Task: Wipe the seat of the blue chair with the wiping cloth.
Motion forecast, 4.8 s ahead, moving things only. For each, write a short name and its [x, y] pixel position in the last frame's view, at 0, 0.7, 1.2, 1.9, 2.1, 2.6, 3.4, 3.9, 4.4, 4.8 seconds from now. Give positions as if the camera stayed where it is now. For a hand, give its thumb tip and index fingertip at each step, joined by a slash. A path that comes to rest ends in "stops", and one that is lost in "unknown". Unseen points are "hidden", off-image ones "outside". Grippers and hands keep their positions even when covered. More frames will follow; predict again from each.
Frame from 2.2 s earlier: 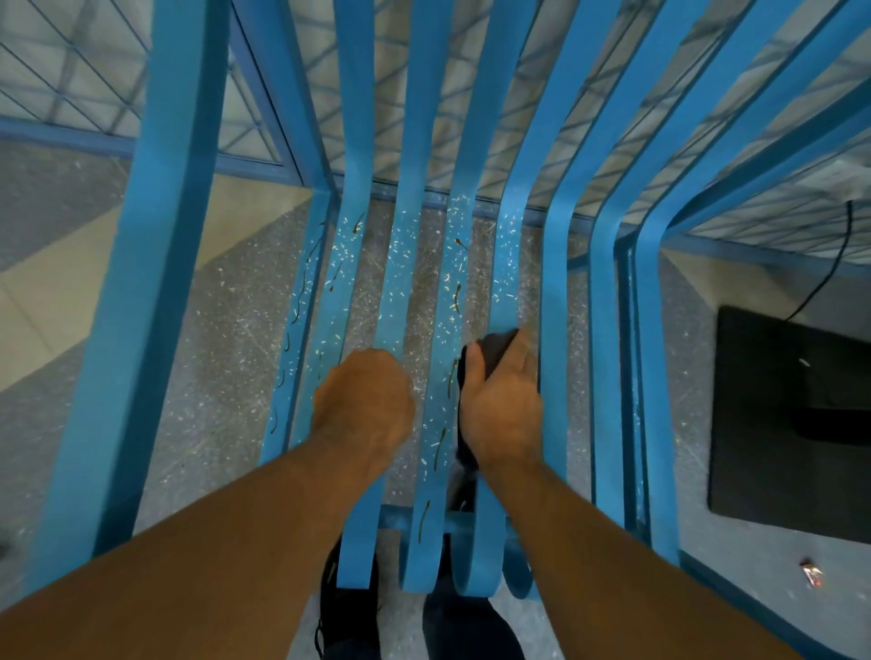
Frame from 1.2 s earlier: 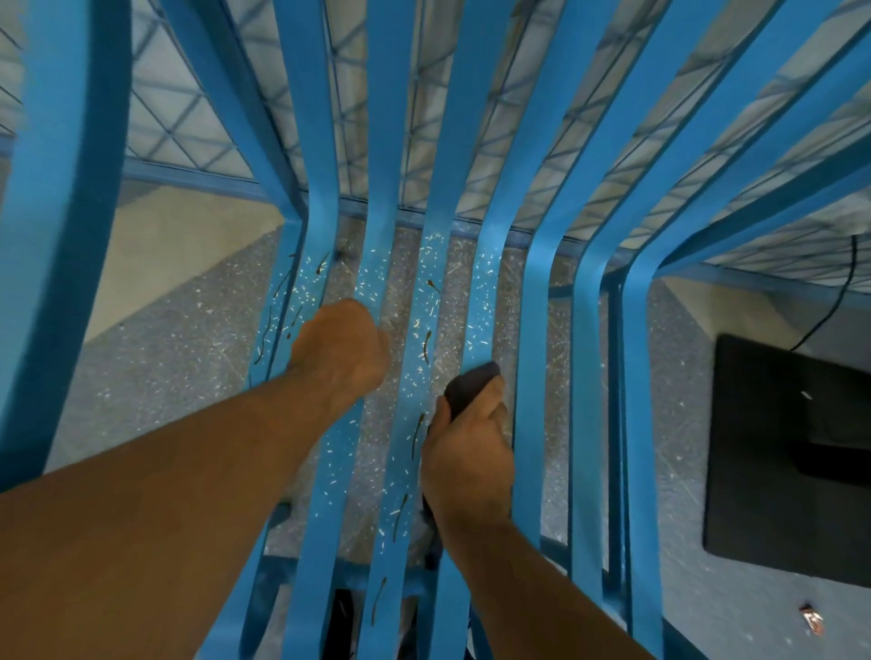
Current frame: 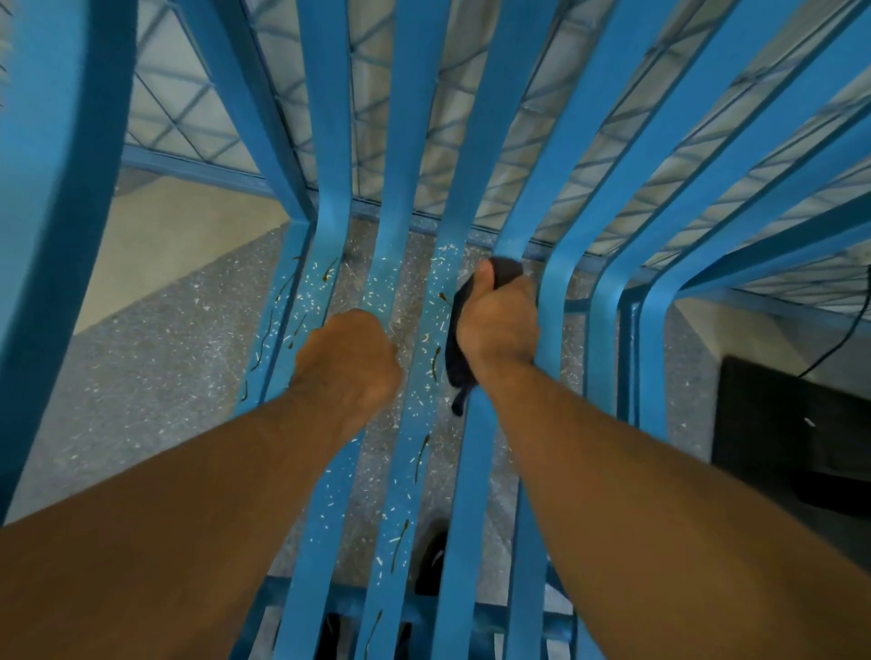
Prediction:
dark gray wiping cloth: [471, 299] [477, 355] [481, 275] [472, 444] [472, 409] [479, 346] [484, 257] [471, 392] [451, 549] [455, 518]
left hand: [388, 346]/[370, 356] [384, 346]/[368, 357] [390, 344]/[370, 343] [382, 350]/[370, 355] [379, 355]/[368, 359] [383, 343]/[371, 348] [395, 331]/[370, 335] [380, 349]/[367, 353] [360, 470]/[324, 457] [338, 582]/[309, 576]
right hand: [494, 259]/[505, 285] [469, 338]/[505, 343] [494, 232]/[523, 247] [454, 435]/[488, 425] [464, 391]/[485, 407] [476, 330]/[501, 337] [511, 222]/[520, 240] [465, 384]/[497, 380] [429, 558]/[480, 529] [436, 513]/[480, 509]

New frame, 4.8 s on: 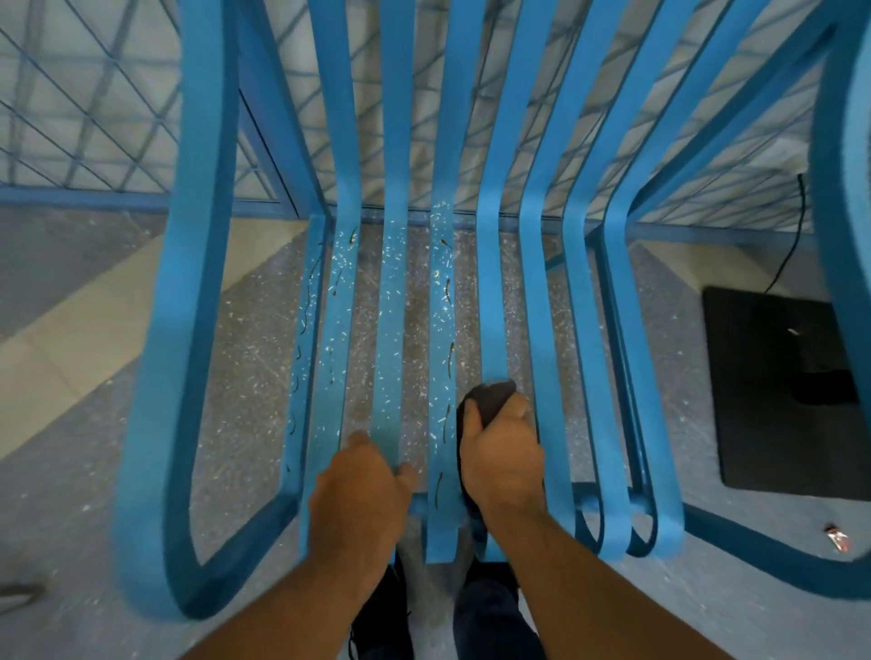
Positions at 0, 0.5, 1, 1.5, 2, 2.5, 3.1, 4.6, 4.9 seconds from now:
dark gray wiping cloth: [486, 406] [489, 488] [493, 533] [515, 553] [457, 625] [420, 487] [433, 481] [425, 394] [416, 363]
left hand: [405, 451]/[382, 452] [406, 486]/[390, 514] [476, 521]/[468, 503] [504, 534]/[488, 533] [463, 559]/[446, 567] [378, 473]/[363, 447] [335, 437]/[318, 440] [340, 387]/[327, 388] [340, 392]/[332, 392]
right hand: [470, 400]/[505, 399] [472, 488]/[520, 453] [503, 525]/[519, 453] [521, 538]/[516, 528] [477, 571]/[480, 547] [418, 473]/[449, 474] [410, 488]/[459, 455] [418, 390]/[461, 356] [430, 312]/[442, 340]

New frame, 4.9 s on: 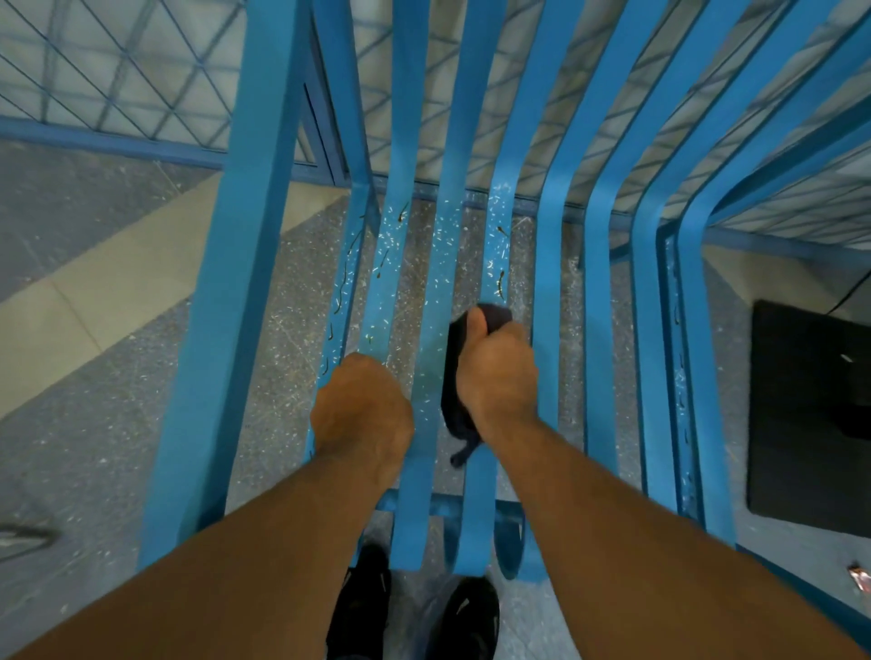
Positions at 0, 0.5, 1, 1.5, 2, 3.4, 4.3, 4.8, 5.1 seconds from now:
dark gray wiping cloth: [460, 361] [474, 363] [464, 318] [475, 337] [482, 273] [477, 246] [470, 297] [479, 211] [478, 198]
left hand: [378, 384]/[369, 383] [377, 369]/[367, 372] [386, 276]/[378, 280] [391, 287]/[378, 286] [393, 286]/[380, 285] stops
right hand: [482, 307]/[490, 338] [465, 356]/[511, 332] [490, 268]/[497, 306] [473, 317]/[490, 335] [482, 257]/[515, 256] [485, 209]/[509, 221] [499, 259]/[498, 285] [492, 157]/[515, 169] [490, 145]/[518, 151]

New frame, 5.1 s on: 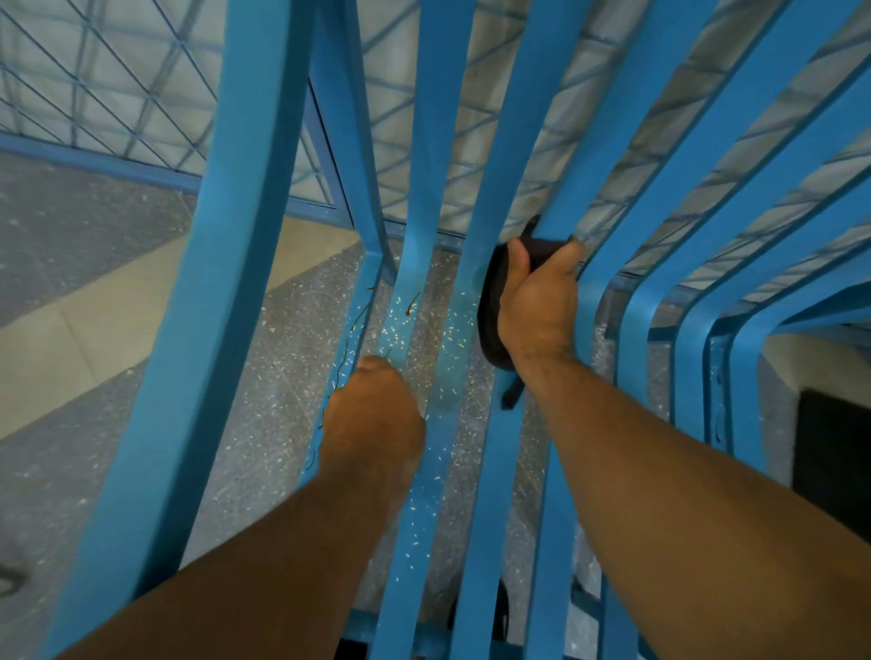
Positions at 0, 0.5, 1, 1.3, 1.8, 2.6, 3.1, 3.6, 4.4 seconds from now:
dark gray wiping cloth: [501, 290] [479, 428] [465, 508] [475, 553] [469, 523] [461, 614] outside outside outside
left hand: [396, 391]/[386, 380] [393, 387]/[381, 382] [379, 460]/[362, 465] [366, 500]/[348, 496] [361, 557]/[335, 565] [350, 594]/[328, 612] [349, 598]/[325, 619] outside/[463, 632] outside
right hand: [520, 238]/[552, 241] [494, 387]/[513, 399] [477, 462]/[501, 472] [462, 547]/[513, 514] [469, 507]/[508, 501] [450, 606]/[503, 579] [470, 656]/[488, 625] outside outside

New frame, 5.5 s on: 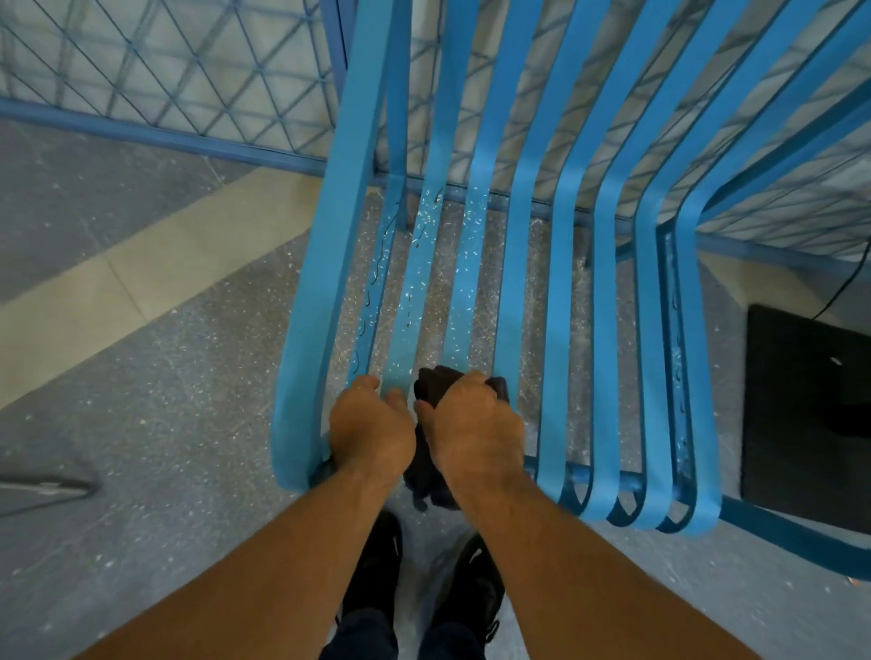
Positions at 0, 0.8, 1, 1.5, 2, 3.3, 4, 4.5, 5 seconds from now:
dark gray wiping cloth: [438, 408] [440, 389] [446, 335] [448, 320] [451, 279] [473, 243] [481, 230] [486, 196] [486, 207]
left hand: [388, 378]/[381, 381] [377, 352]/[380, 358] [375, 349]/[384, 357] [374, 329]/[386, 340] [401, 319]/[393, 326] [491, 248]/[459, 260] [497, 223]/[462, 225] [497, 178]/[475, 206] [501, 195]/[475, 211]
right hand: [423, 396]/[467, 393] [423, 399]/[465, 373] [432, 335]/[475, 321] [443, 317]/[465, 337] [451, 271]/[472, 295] [543, 250]/[556, 231] [555, 232]/[575, 211] stops

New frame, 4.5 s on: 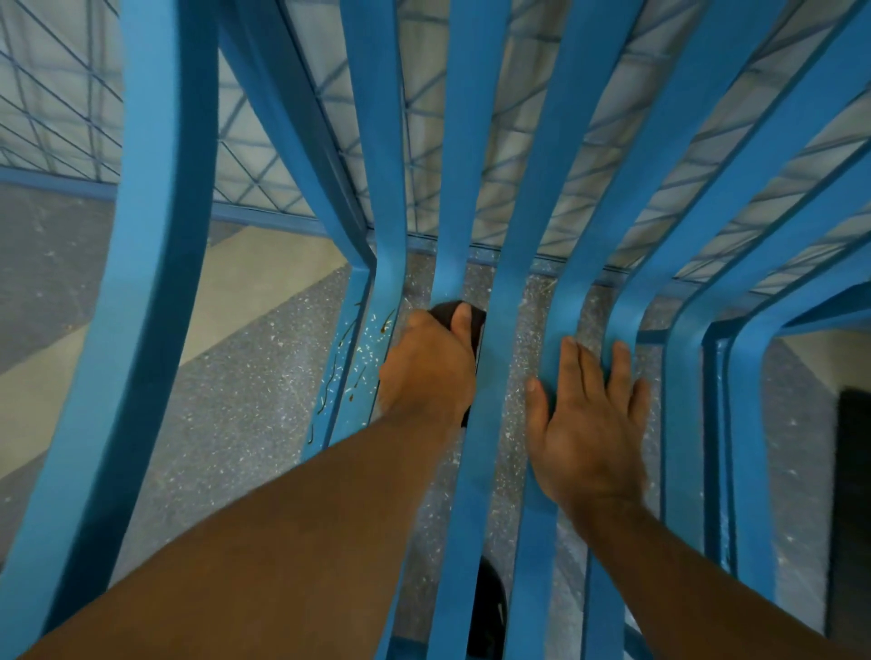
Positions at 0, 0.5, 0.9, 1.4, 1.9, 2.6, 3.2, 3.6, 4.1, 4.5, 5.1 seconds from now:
dark gray wiping cloth: [450, 321] [448, 338] [431, 420] [464, 274] [427, 446] [455, 324] [418, 470] [417, 550] outside outside [302, 656]
left hand: [462, 301]/[438, 330] [466, 326]/[436, 339] [449, 407]/[422, 425] [482, 258]/[450, 273] [445, 441]/[417, 445] [470, 314]/[438, 328] [431, 466]/[397, 414] [389, 488]/[403, 447] [369, 651]/[374, 596] outside outside/[272, 621]
right hand: [537, 379]/[575, 339] [539, 377]/[577, 338] [538, 377]/[575, 338] [536, 377]/[573, 337] [537, 375]/[572, 334] [536, 378]/[574, 339] [488, 436]/[499, 396] [406, 491]/[429, 480] outside outside outside/[315, 646]

